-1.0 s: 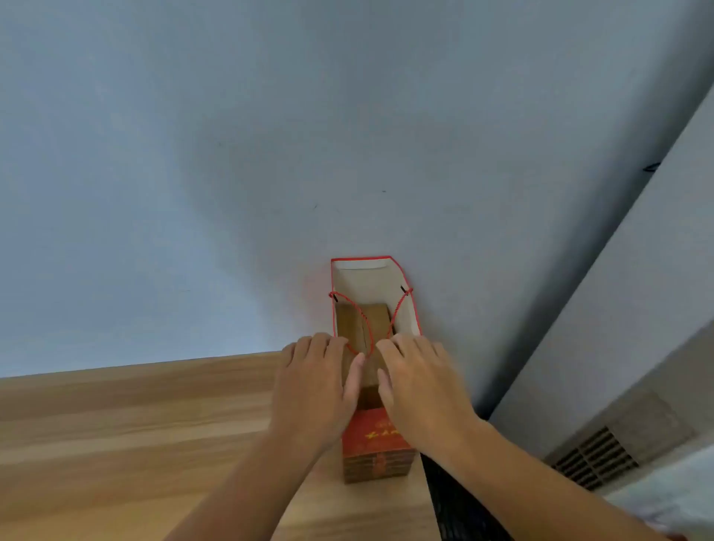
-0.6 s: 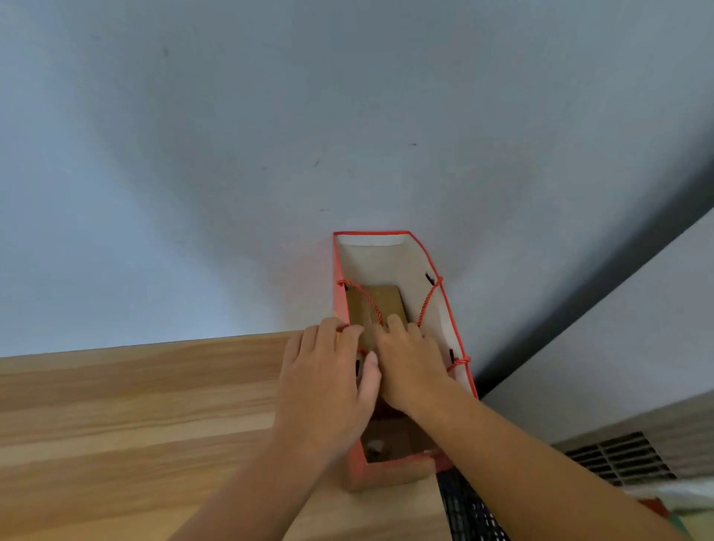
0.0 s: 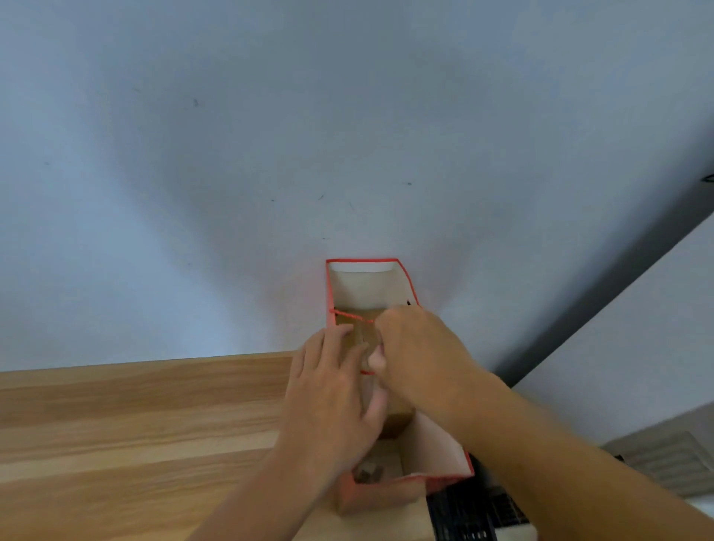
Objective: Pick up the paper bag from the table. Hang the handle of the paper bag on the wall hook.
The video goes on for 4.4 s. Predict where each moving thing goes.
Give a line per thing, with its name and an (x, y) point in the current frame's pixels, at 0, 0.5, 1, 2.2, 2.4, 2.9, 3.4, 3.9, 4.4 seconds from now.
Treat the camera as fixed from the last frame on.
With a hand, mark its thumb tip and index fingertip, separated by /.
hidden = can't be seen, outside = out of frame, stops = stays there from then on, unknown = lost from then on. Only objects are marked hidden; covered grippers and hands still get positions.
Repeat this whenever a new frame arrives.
red paper gift bag with rope handles: (387, 385) outside hidden hidden hidden hidden hidden hidden hidden
left hand: (379, 384)/(368, 355) (329, 420)/(345, 492) unknown
right hand: (378, 346)/(381, 348) (318, 414)/(283, 421) unknown

